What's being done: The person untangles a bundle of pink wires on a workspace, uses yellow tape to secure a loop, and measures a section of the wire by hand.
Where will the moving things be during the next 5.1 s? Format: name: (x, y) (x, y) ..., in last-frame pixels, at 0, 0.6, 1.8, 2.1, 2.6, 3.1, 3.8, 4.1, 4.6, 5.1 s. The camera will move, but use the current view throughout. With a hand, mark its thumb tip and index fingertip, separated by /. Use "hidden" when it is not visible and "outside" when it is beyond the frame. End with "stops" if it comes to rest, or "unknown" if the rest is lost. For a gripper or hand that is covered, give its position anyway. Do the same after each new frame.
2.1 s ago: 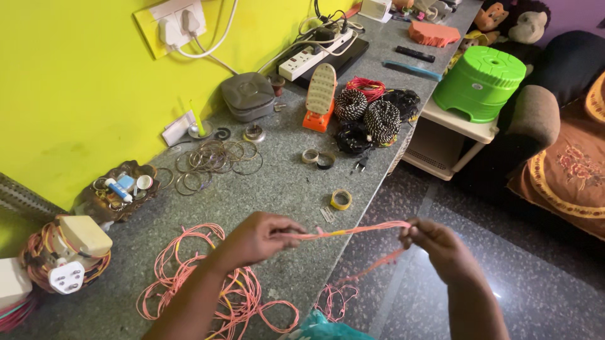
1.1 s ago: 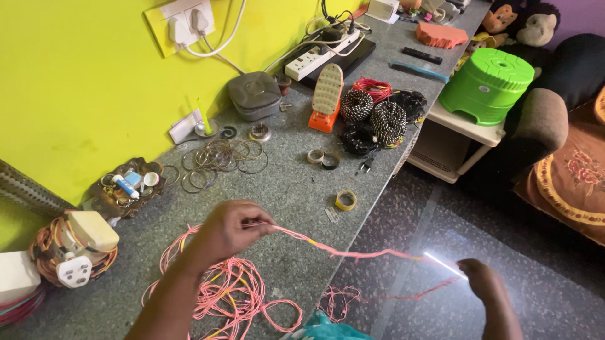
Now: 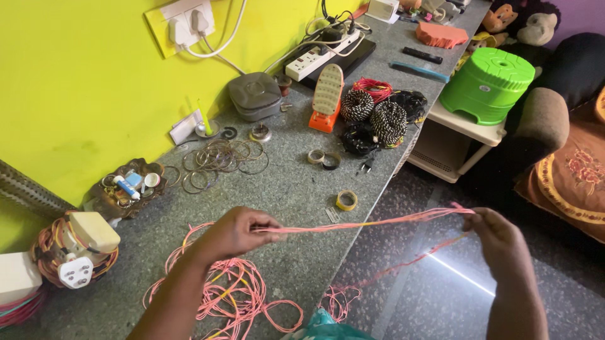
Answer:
pink wire bundle with yellow tape: (340, 226) (337, 227) (327, 227) (309, 226) (342, 229) (348, 213) (328, 223) (333, 231) (346, 226) (353, 219)
left hand: (277, 242)/(282, 234) (258, 252)/(267, 231) (241, 221)/(250, 219) (274, 214)/(277, 212) (334, 231)/(334, 218) (283, 231)/(287, 227) (276, 219)/(275, 218) (329, 230)/(327, 225) (321, 255)/(333, 220) (276, 238)/(285, 237)
right hand: (472, 221)/(464, 217) (495, 234)/(489, 235) (512, 242)/(513, 241) (458, 259)/(454, 253) (356, 246)/(345, 244) (467, 210)/(456, 208) (458, 236)/(452, 233) (386, 225)/(376, 213) (417, 203)/(404, 207) (490, 195)/(479, 196)

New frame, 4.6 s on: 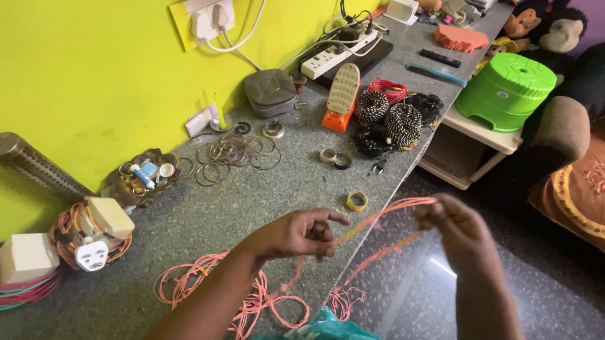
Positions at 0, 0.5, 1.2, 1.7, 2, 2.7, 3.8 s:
pink wire bundle with yellow tape: (359, 228) (365, 221) (342, 232) (343, 238) (338, 230) (338, 214) (346, 236)
left hand: (333, 256)/(347, 222) (289, 236)/(297, 236) (279, 222)/(283, 220) (341, 235)/(344, 230) (327, 231)/(340, 207) (280, 218)/(282, 212) (270, 216)/(268, 214)
right hand: (432, 209)/(419, 212) (508, 203)/(496, 205) (457, 249)/(451, 249) (375, 231)/(359, 222) (361, 241)/(345, 241) (415, 221)/(411, 214) (507, 266)/(504, 267)

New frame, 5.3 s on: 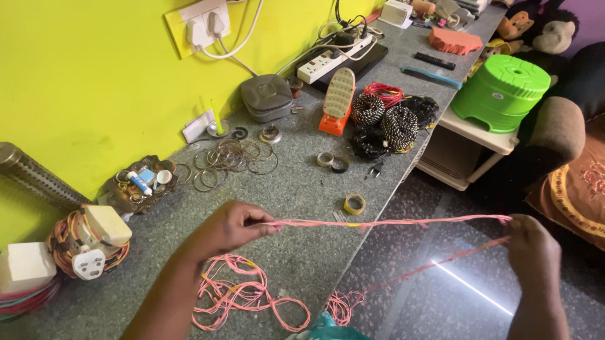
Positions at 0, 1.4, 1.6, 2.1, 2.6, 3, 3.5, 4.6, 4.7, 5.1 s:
pink wire bundle with yellow tape: (359, 224) (355, 222) (360, 223) (363, 226) (344, 237) (356, 243) (364, 216) (360, 222) (357, 238) (353, 236)
left hand: (272, 234)/(277, 230) (310, 233)/(309, 229) (294, 237)/(297, 228) (270, 235)/(273, 228) (280, 223)/(278, 219) (351, 236)/(347, 230) (296, 231)/(298, 224) (267, 211)/(268, 209) (276, 210)/(277, 210) (346, 225)/(343, 218)
right hand: (510, 224)/(507, 222) (411, 227)/(401, 231) (435, 222)/(429, 228) (495, 227)/(491, 225) (454, 256)/(450, 251) (379, 249)/(361, 226) (454, 216)/(446, 210) (498, 239)/(493, 241) (471, 246)/(469, 246) (386, 225)/(374, 206)

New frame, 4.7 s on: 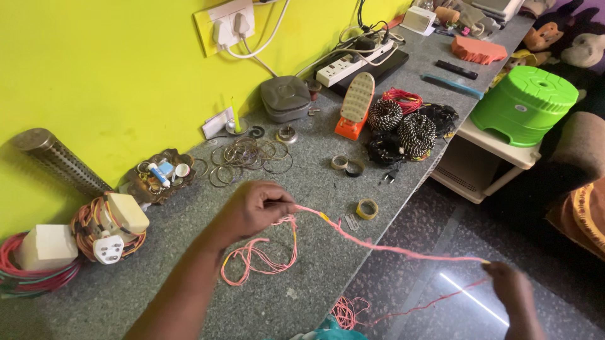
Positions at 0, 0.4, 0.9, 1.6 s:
pink wire bundle with yellow tape: (369, 246) (368, 243) (380, 223) (398, 218)
left hand: (292, 212)/(292, 211) (361, 231)/(358, 224) (325, 244)/(330, 234) (277, 231)/(277, 230)
right hand: (486, 263)/(484, 263) (400, 235)/(389, 214) (443, 223)/(434, 228) (574, 210)/(559, 213)

